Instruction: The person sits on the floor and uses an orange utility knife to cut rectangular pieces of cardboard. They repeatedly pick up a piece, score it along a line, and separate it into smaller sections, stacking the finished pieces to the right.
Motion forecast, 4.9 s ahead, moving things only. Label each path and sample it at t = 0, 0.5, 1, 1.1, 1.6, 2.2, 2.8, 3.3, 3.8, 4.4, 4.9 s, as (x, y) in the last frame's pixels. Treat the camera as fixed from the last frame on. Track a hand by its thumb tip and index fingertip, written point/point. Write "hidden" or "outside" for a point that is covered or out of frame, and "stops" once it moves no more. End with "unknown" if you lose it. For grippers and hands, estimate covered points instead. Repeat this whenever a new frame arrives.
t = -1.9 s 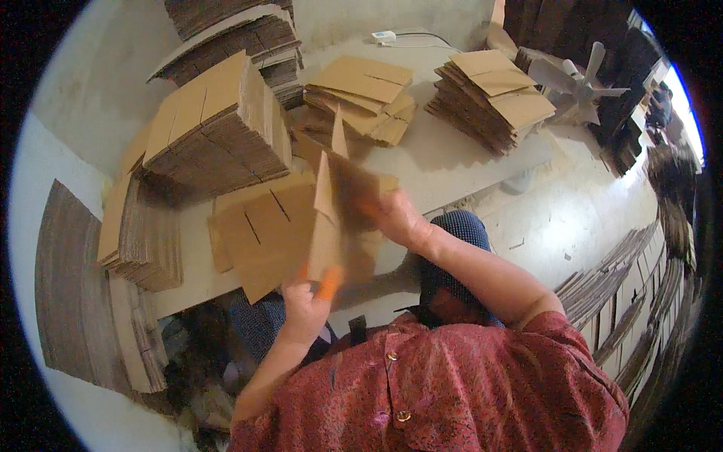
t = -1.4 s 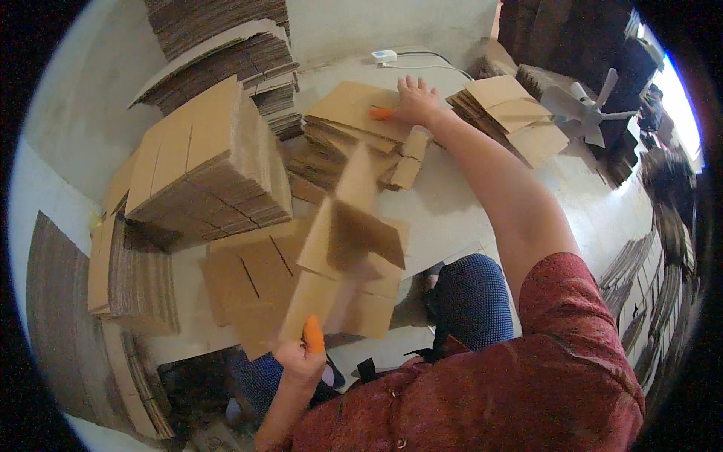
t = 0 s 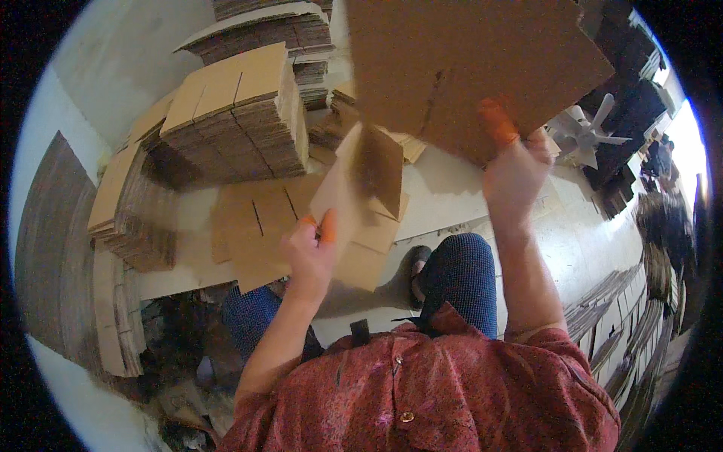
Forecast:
long two-slot cardboard sheet: (342, 186) (366, 207) (372, 220) (375, 219) (355, 216) (353, 207) (377, 211) (385, 209) (400, 191) (404, 195) (531, 56)
single-slot cardboard piece: (378, 167) (398, 203) hidden hidden hidden (426, 184) (424, 160) (422, 139) (430, 162) (406, 155) (524, 39)
single-slot cardboard piece: (469, 62) (423, 111) (418, 163) (419, 161) (374, 157) (362, 158) (407, 169) (411, 177) (389, 206) (400, 209) (540, 72)
single-slot cardboard piece: (486, 73) (448, 126) (426, 166) (424, 163) (458, 168) (466, 172) hidden hidden (464, 176) stops
left hand: (331, 217)/(326, 228) (354, 237)/(353, 234) (362, 239)/(359, 227) (364, 239)/(361, 227) (354, 230)/(353, 229) (348, 230)/(338, 244) (360, 239)/(360, 224) (364, 233)/(364, 224) (365, 234)/(363, 223) (430, 268)/(418, 222) (408, 268)/(410, 251)
right hand: (489, 116)/(500, 96) (436, 178)/(442, 166) (423, 217)/(422, 210) (421, 219)/(420, 211) (457, 210)/(449, 204) (473, 187)/(475, 187) (427, 239)/(470, 137) (445, 197)/(446, 188) (422, 205)/(420, 202) (430, 221)/(418, 209) (539, 118)/(539, 91)

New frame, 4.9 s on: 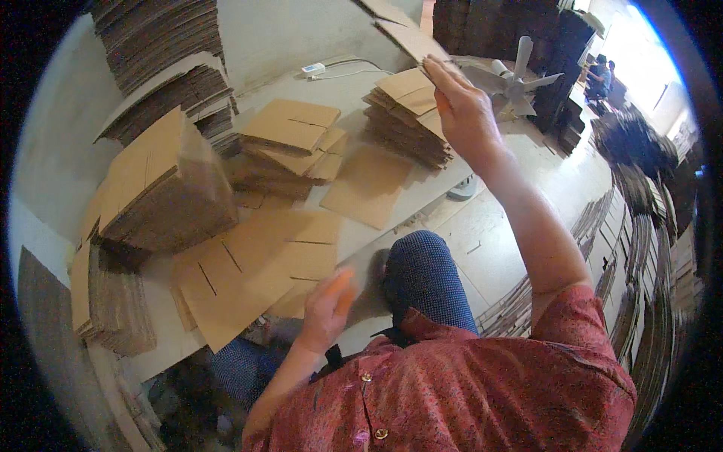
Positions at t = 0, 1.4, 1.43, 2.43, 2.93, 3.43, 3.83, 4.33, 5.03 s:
long two-slot cardboard sheet: (404, 32) (427, 107) stops
single-slot cardboard piece: (390, 17) (409, 91) stops
single-slot cardboard piece: (418, 45) (446, 119) stops
single-slot cardboard piece: (367, 186) (343, 244) (338, 248) (331, 259) (319, 193) (354, 177) (351, 186) (356, 183) (323, 175)
long two-slot cardboard sheet: (234, 277) (234, 277) (234, 277) (233, 278) (240, 284) (284, 294) (282, 281) (275, 276) (272, 276)
left hand: (352, 290)/(349, 273) (358, 273)/(359, 254) (354, 279)/(355, 261) (202, 293)/(196, 290) (217, 327)/(208, 326) (261, 347)/(252, 341) (252, 343)/(246, 337) (246, 337)/(240, 334) (243, 334)/(235, 330)
right hand: (436, 94)/(428, 65) (428, 216)/(421, 204) (426, 221)/(418, 208) (371, 259)/(370, 256) (370, 227)/(363, 213) (399, 214)/(386, 202) (397, 224)/(389, 207) (400, 226)/(396, 209) (368, 208)/(357, 190)

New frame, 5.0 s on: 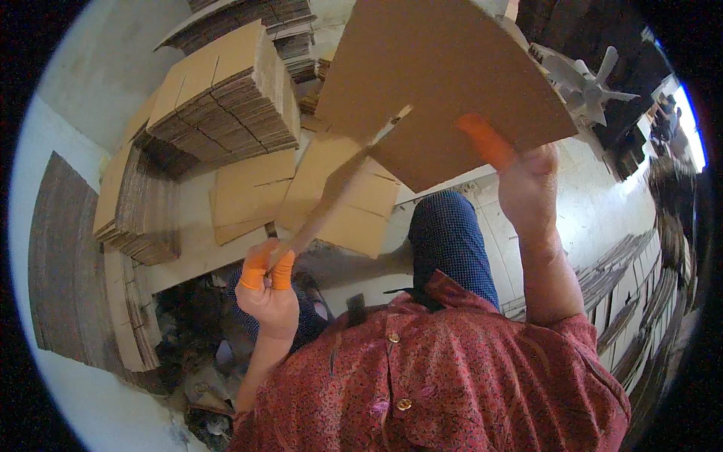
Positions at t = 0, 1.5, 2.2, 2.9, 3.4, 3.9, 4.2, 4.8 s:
single-slot cardboard piece: (435, 90) (399, 83) (382, 141) (518, 141) (526, 126) (366, 137) (361, 133) (356, 137)
long two-slot cardboard sheet: (331, 198) (329, 180) (343, 189) (456, 178) (460, 165) (346, 157) (335, 150) (331, 163)
long two-slot cardboard sheet: (339, 194) (339, 194) (339, 194) (339, 194) (291, 225) (248, 207) stops
left hand: (288, 252)/(281, 245) (303, 230)/(296, 216) (330, 238)/(321, 220) (355, 232)/(359, 235) (262, 258)/(267, 260) (348, 248)/(310, 208) (313, 215)/(311, 218) (306, 217)/(305, 220)
right hand: (468, 137)/(463, 116) (427, 111)/(424, 107) (410, 165)/(415, 160) (484, 191)/(483, 176) (493, 172)/(491, 158) (379, 151)/(397, 154) (407, 97)/(413, 89) (392, 64)/(416, 51)

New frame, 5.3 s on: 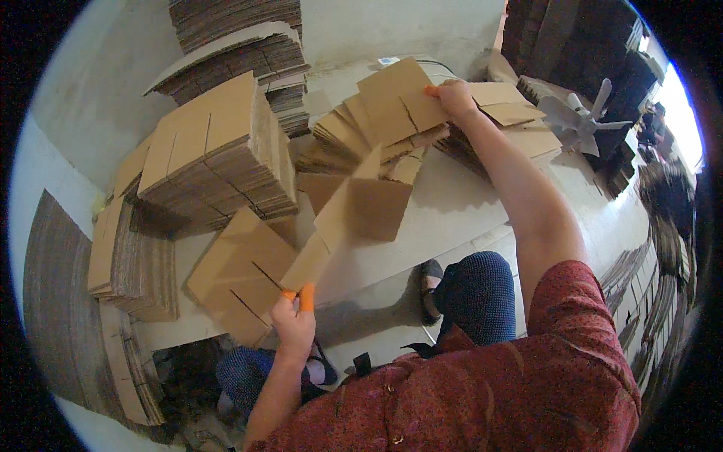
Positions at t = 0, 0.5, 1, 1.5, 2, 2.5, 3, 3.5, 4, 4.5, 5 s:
single-slot cardboard piece: (361, 206) (357, 213) (359, 201) (362, 189) (365, 176) (362, 189) (361, 208) (503, 103) (490, 102) stops
long two-slot cardboard sheet: (336, 220) (324, 234) (332, 252) (341, 251) (342, 249) (344, 224) (373, 227) (511, 112) (505, 118) stops
single-slot cardboard piece: (401, 101) (405, 103) (381, 151) (361, 179) (351, 214) (346, 244) (388, 244) (526, 123) (525, 136) stops
single-slot cardboard piece: hidden hidden hidden hidden (390, 125) (390, 125) (390, 125) (390, 125) (390, 125) (384, 123) (399, 88)
left hand: (307, 289)/(304, 290) (315, 283)/(315, 289) (326, 284)/(320, 297) (326, 287)/(326, 280) (332, 287)/(329, 282) (362, 297)/(321, 248) (407, 317)/(387, 266) (381, 313)/(374, 292) (379, 315)/(375, 298) (369, 313)/(367, 298) (359, 314)/(357, 297)
right hand: (422, 93)/(431, 93) (455, 145)/(454, 134) (415, 218)/(416, 203) (406, 230)/(403, 222) (390, 249)/(386, 238) (417, 201)/(425, 163) (426, 257)/(413, 223) (511, 136)/(504, 118) (476, 136)/(482, 124) (423, 128)/(438, 129) (451, 101)/(448, 106)

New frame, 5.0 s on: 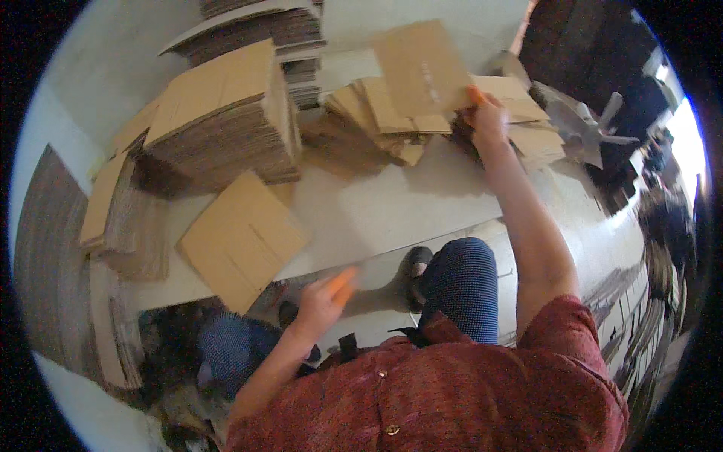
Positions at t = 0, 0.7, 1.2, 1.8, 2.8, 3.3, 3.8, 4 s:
long two-slot cardboard sheet: (244, 240) (244, 240) (248, 232) (289, 250) (348, 262) (380, 247) (360, 207) (315, 198)
single-slot cardboard piece: (424, 70) (363, 276) (387, 271) (443, 195) (381, 213) (377, 230) (382, 184) (339, 176)
left hand: (355, 285)/(356, 267) (343, 301)/(338, 281) (252, 285)/(241, 264) (272, 253)/(268, 244) (359, 244)/(353, 232) (363, 351)/(332, 263) (349, 278)/(337, 262) (311, 263)/(310, 257)
right hand: (472, 91)/(468, 95) (407, 266)/(400, 265) (423, 258)/(422, 254) (472, 244)/(478, 236) (415, 238)/(417, 237) (411, 246)/(409, 233) (403, 215)/(411, 217) (436, 127)/(444, 127)

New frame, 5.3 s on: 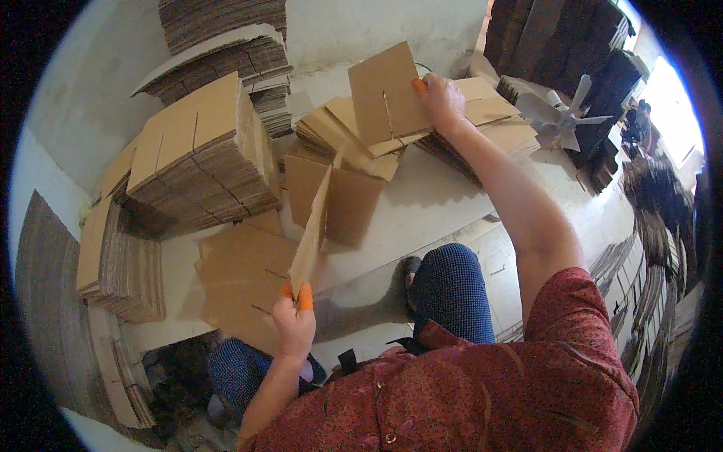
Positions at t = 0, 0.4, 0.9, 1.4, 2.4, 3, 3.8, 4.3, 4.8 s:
long two-slot cardboard sheet: (316, 220) (319, 220) (325, 215) (324, 220) (334, 209) (318, 237) (293, 255) (330, 226) (338, 226)
single-slot cardboard piece: (332, 200) (334, 200) (338, 198) (336, 202) (341, 201) (340, 219) (343, 194) (344, 179) (332, 190)
single-slot cardboard piece: (389, 94) (390, 84) (384, 86) (378, 122) (357, 108) (394, 107) (326, 207) (328, 238) (340, 247)
left hand: (306, 286)/(301, 277) (310, 289)/(305, 276) (315, 287)/(308, 273) (316, 289)/(308, 273) (320, 293)/(313, 275) (311, 285)/(305, 271) (303, 282)/(302, 285) (321, 285)/(315, 281) (370, 306)/(343, 247)
right hand: (416, 82)/(425, 87) (419, 78)/(426, 81) (422, 88)/(428, 92) (405, 121)/(411, 129) (383, 112)/(381, 109) (466, 147)/(465, 138) (367, 242)/(368, 237) (372, 266)/(365, 252) (349, 254)/(343, 244)

